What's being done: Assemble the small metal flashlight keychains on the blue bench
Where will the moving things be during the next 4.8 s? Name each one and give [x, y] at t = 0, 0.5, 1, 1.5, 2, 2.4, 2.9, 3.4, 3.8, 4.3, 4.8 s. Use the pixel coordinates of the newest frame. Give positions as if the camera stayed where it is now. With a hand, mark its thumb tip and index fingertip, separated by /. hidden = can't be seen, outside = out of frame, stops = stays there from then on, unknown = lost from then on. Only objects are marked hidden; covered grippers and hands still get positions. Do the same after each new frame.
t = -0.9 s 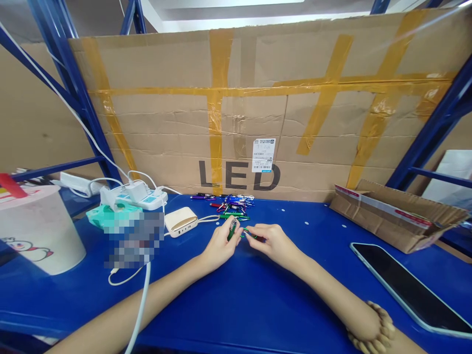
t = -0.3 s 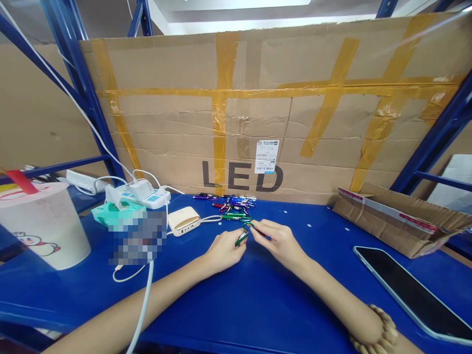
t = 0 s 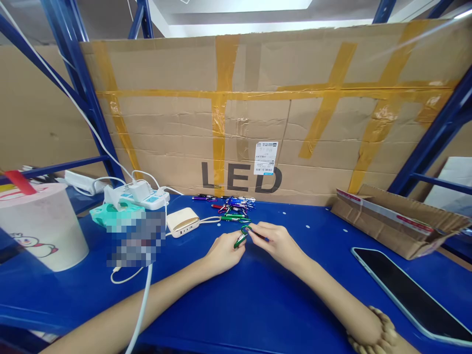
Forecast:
green metal carabiner keychain clip: [240, 239] [235, 235] [261, 236] [262, 235] [262, 231] [245, 232] [249, 227] [243, 225] [245, 221] stops
left hand: [238, 245]/[237, 247] [243, 233]/[239, 239] [243, 224]/[245, 228] [251, 234]/[250, 223] [249, 234]/[250, 224] [247, 218]/[253, 231] [249, 224]/[253, 223] [253, 227]/[254, 223] [251, 224]/[250, 225] [257, 229]/[254, 224] [251, 222]/[250, 221]
right hand: [250, 234]/[245, 234] [252, 233]/[246, 229] [272, 219]/[267, 215] [265, 242]/[260, 234] [263, 235]/[265, 233] [247, 234]/[243, 228] [249, 231]/[246, 227] [250, 228]/[246, 226] [251, 223]/[246, 217] [255, 220]/[248, 215] [252, 222]/[246, 217]

